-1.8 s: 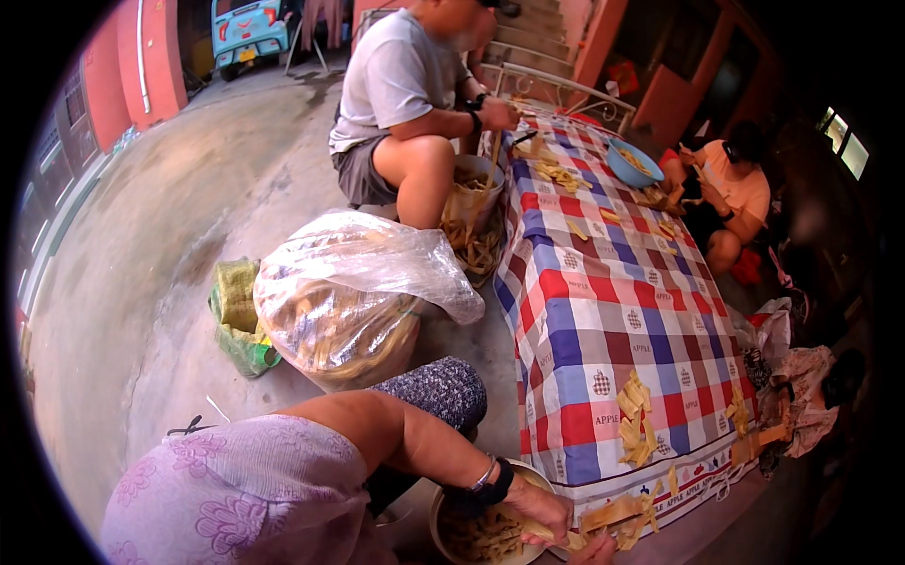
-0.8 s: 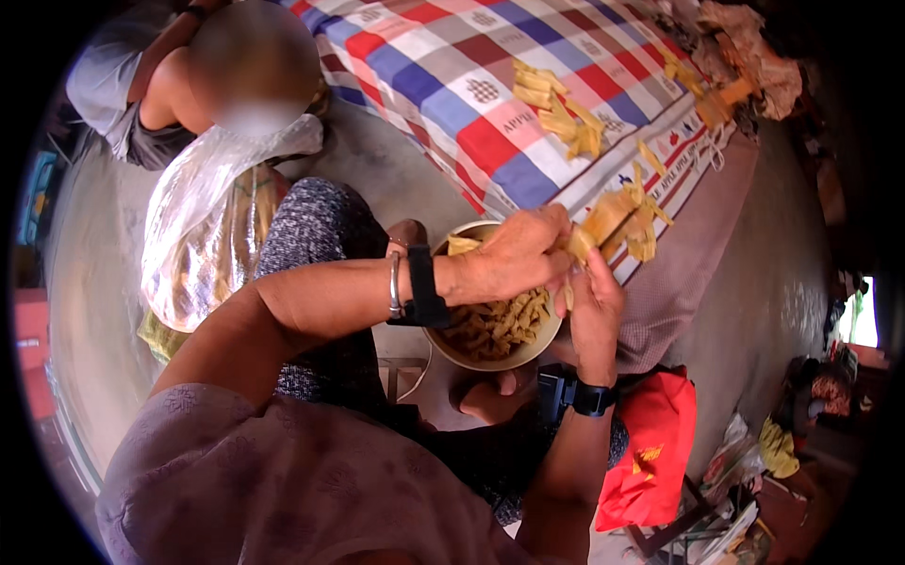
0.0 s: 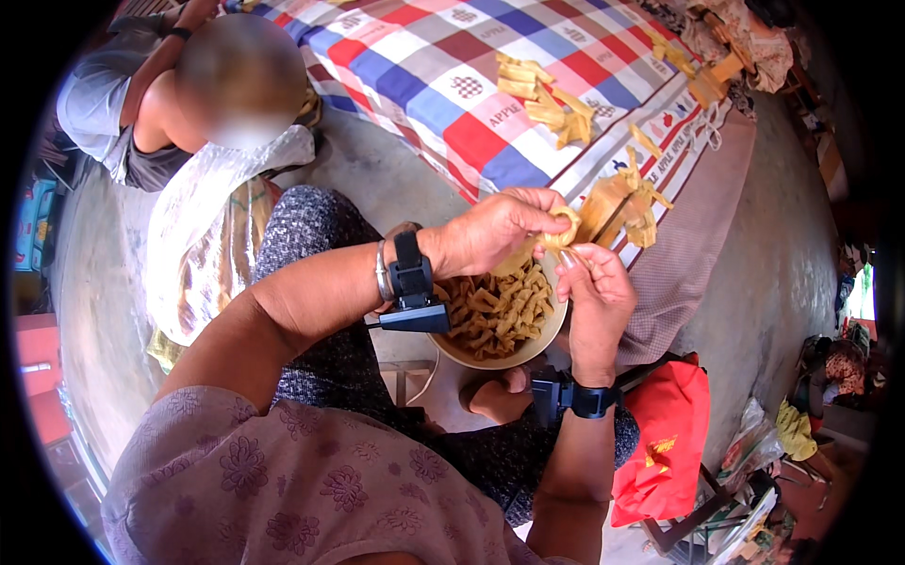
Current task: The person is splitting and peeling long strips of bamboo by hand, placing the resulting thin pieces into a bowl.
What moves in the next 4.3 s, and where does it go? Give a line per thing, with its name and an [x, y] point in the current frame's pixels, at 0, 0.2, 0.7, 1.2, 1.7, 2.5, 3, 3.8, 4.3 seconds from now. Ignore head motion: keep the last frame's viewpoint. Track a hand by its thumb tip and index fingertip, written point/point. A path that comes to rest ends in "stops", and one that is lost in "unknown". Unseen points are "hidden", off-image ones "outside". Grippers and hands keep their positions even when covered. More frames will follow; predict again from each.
long pale yellow strip: [560, 230] [557, 251] [559, 264] [556, 268] [549, 278] [589, 283] [580, 267] [576, 289] [605, 223]
left hand: [568, 221]/[569, 227] [561, 251]/[560, 249] [556, 268]/[561, 252] [554, 282]/[558, 275] [559, 262]/[555, 273] [566, 273]/[560, 285] [558, 273]/[547, 287] [523, 283]/[540, 281] [587, 199]/[576, 213]
right hand: [569, 261]/[575, 244] [567, 267]/[571, 248] [559, 271]/[581, 242] [570, 279]/[579, 268] [567, 275]/[565, 297] [574, 282]/[582, 270] [569, 291]/[572, 280] [570, 292]/[580, 283] [630, 245]/[634, 243]

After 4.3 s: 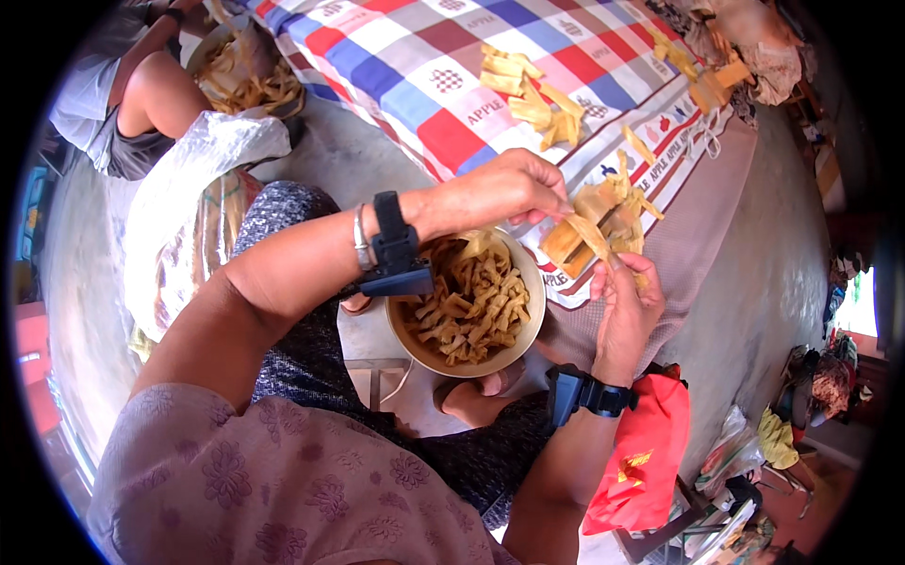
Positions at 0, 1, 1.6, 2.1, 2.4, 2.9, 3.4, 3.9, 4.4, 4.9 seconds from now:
long pale yellow strip: [588, 234] [506, 298] [561, 265] [555, 254] [552, 235] [527, 275] [540, 278] [532, 282] [543, 282] [516, 298]
left hand: [569, 209]/[556, 223] [544, 291]/[537, 308] [559, 263]/[560, 256] [541, 270]/[535, 237] [547, 245]/[533, 238] [542, 275]/[544, 270] [535, 285]/[545, 272] [534, 304]/[544, 294] [536, 277]/[540, 275] [530, 285]/[536, 278]
right hand: [615, 259]/[619, 257] [579, 268]/[581, 261] [606, 296]/[582, 310] [545, 280]/[559, 240] [523, 279]/[556, 242] [559, 282]/[559, 270] [541, 292]/[561, 259] [553, 293]/[556, 279] [540, 292]/[552, 285] [529, 291]/[536, 313]

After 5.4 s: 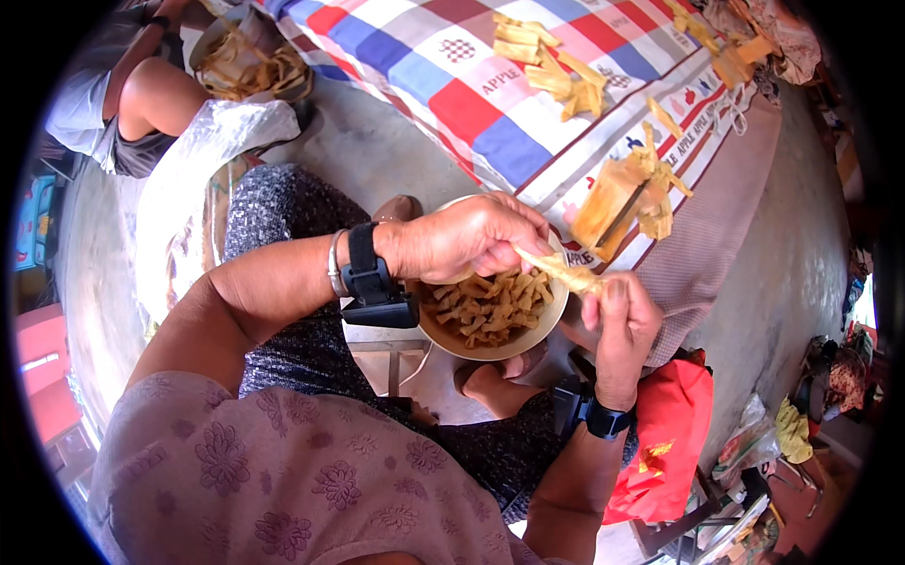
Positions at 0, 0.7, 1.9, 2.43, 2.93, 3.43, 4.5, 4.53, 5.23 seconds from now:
long pale yellow strip: [560, 271] [576, 274] [556, 294] [571, 251] [613, 207] [604, 204] [574, 193] [571, 192] [516, 302]
left hand: [542, 246]/[539, 259] [554, 278]/[553, 275] [531, 278]/[527, 287] [547, 247]/[546, 253] [591, 192]/[583, 189] [578, 195]/[576, 184] [562, 190]/[546, 202] [562, 191]/[547, 203] [553, 288]/[565, 299]
right hand: [602, 281]/[597, 293] [558, 271]/[575, 267] [538, 292]/[558, 281] [598, 271]/[609, 266] [641, 230]/[648, 228] [627, 229]/[637, 228] [669, 250]/[623, 248] [663, 250]/[619, 250] [588, 252]/[598, 247]

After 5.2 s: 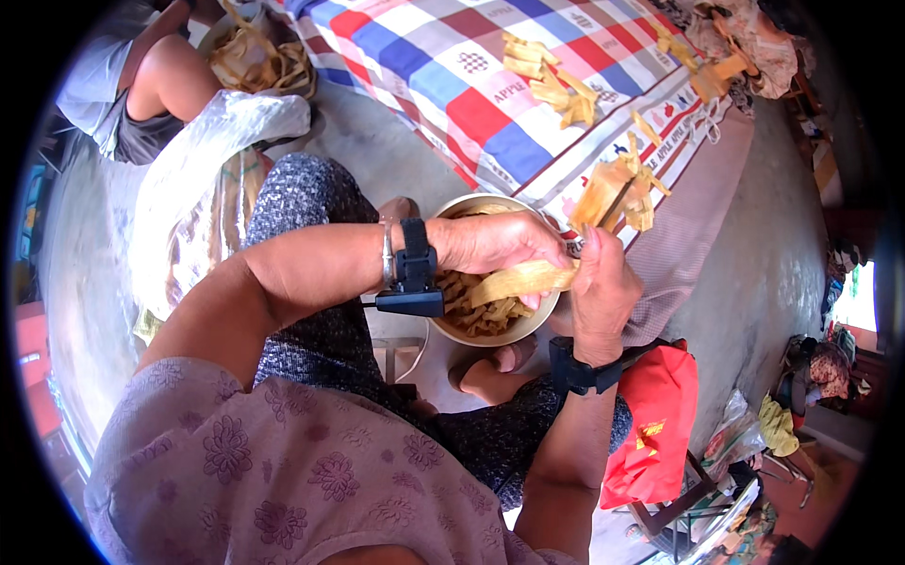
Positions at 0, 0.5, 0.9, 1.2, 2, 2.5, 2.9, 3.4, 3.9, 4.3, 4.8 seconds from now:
long pale yellow strip: [526, 280] [564, 255] [577, 245] [578, 222] [553, 210] [558, 241] [564, 240] [558, 240] [551, 253] [582, 262] [572, 265]
left hand: [559, 265]/[568, 277] [549, 261]/[547, 254] [568, 241]/[571, 244] [566, 240]/[563, 240] [566, 202]/[567, 207] [548, 246]/[552, 234] [560, 253]/[569, 241] [556, 246]/[560, 240] [550, 248]/[554, 248] [552, 246]/[543, 259] [529, 265]/[532, 263]
right hand: [587, 235]/[595, 231] [577, 256]/[585, 255] [593, 260]/[567, 257] [578, 243]/[573, 216] [564, 237]/[571, 226] [555, 259]/[577, 216] [565, 257]/[588, 225] [561, 256]/[571, 250] [549, 254]/[566, 266] [605, 248]/[598, 276] [552, 267]/[572, 254]

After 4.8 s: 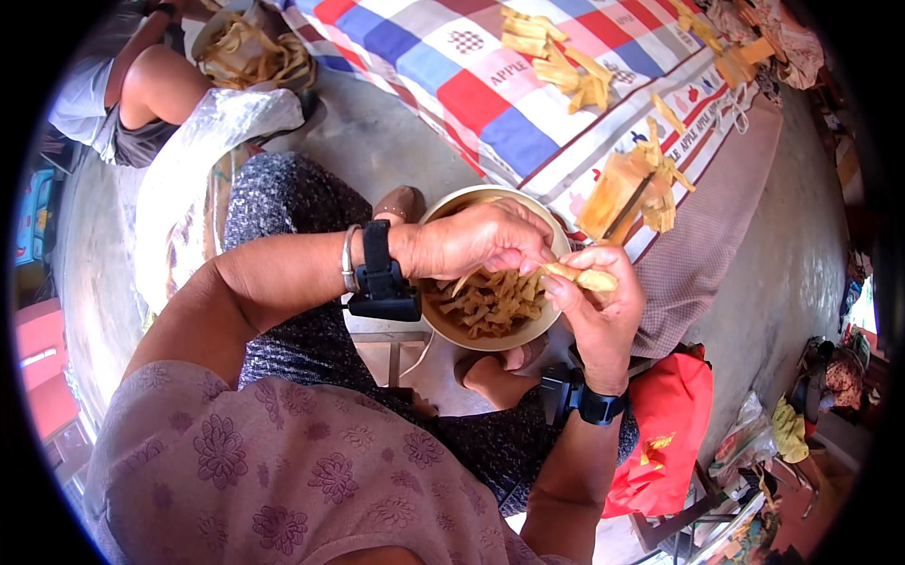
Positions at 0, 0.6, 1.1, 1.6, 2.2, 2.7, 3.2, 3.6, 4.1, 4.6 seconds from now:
long pale yellow strip: [577, 275] [595, 252] [591, 244] [579, 275] [587, 282] [590, 262] [581, 257] [545, 205] [559, 207] [593, 252]
left hand: [529, 272]/[533, 271] [569, 252]/[564, 264] [572, 246]/[559, 266] [548, 274]/[550, 283] [525, 276]/[535, 271] [558, 259]/[551, 266] [562, 245]/[542, 259] [561, 163]/[573, 184] [524, 170]/[540, 137] [567, 248]/[574, 259]
right hand: [553, 279]/[577, 264] [575, 255]/[587, 241] [579, 265]/[575, 264] [559, 279]/[579, 261] [571, 285]/[589, 278] [580, 262]/[592, 248] [612, 252]/[593, 280] [521, 253]/[524, 247] [569, 250]/[553, 256] [608, 277]/[571, 271]

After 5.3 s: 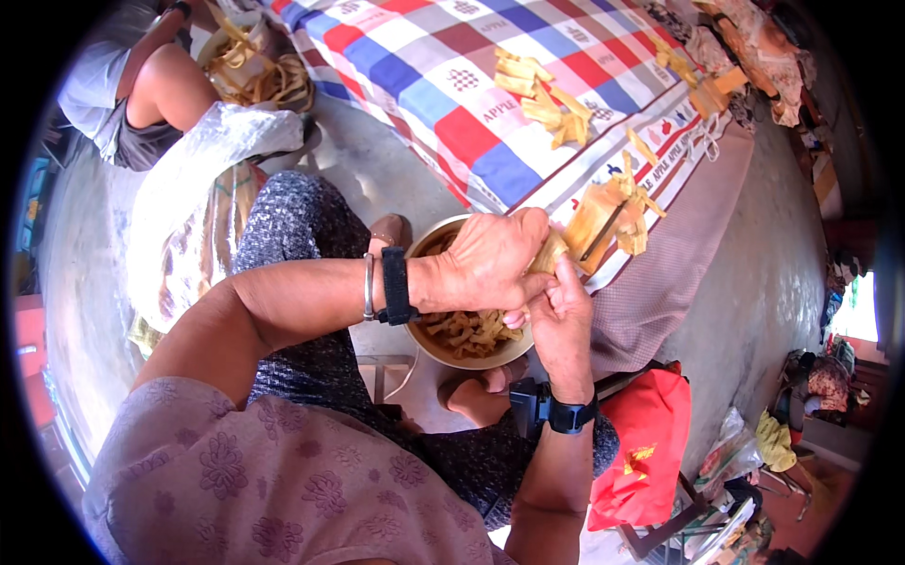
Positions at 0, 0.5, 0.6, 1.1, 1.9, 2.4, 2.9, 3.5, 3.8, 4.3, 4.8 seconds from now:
long pale yellow strip: [550, 253] [548, 243] [557, 239] [551, 272] [555, 272] [551, 266] [549, 272] [543, 289] [547, 273] [573, 273] [569, 259]
left hand: [540, 278]/[532, 234] [558, 233]/[555, 235] [561, 229]/[561, 234] [549, 274]/[551, 265] [552, 286]/[554, 280] [549, 273]/[549, 272] [549, 266]/[544, 274] [544, 270]/[524, 289] [533, 247]/[519, 269] [549, 266]/[543, 277] [548, 272]/[541, 288]
right hand: [526, 291]/[539, 239] [542, 270]/[569, 241] [559, 269]/[577, 251] [561, 280]/[563, 260] [564, 280]/[570, 272] [561, 281]/[566, 275] [548, 285]/[557, 281] [569, 287]/[559, 307] [578, 288]/[575, 294] [558, 276]/[561, 271] [557, 289]/[561, 270]

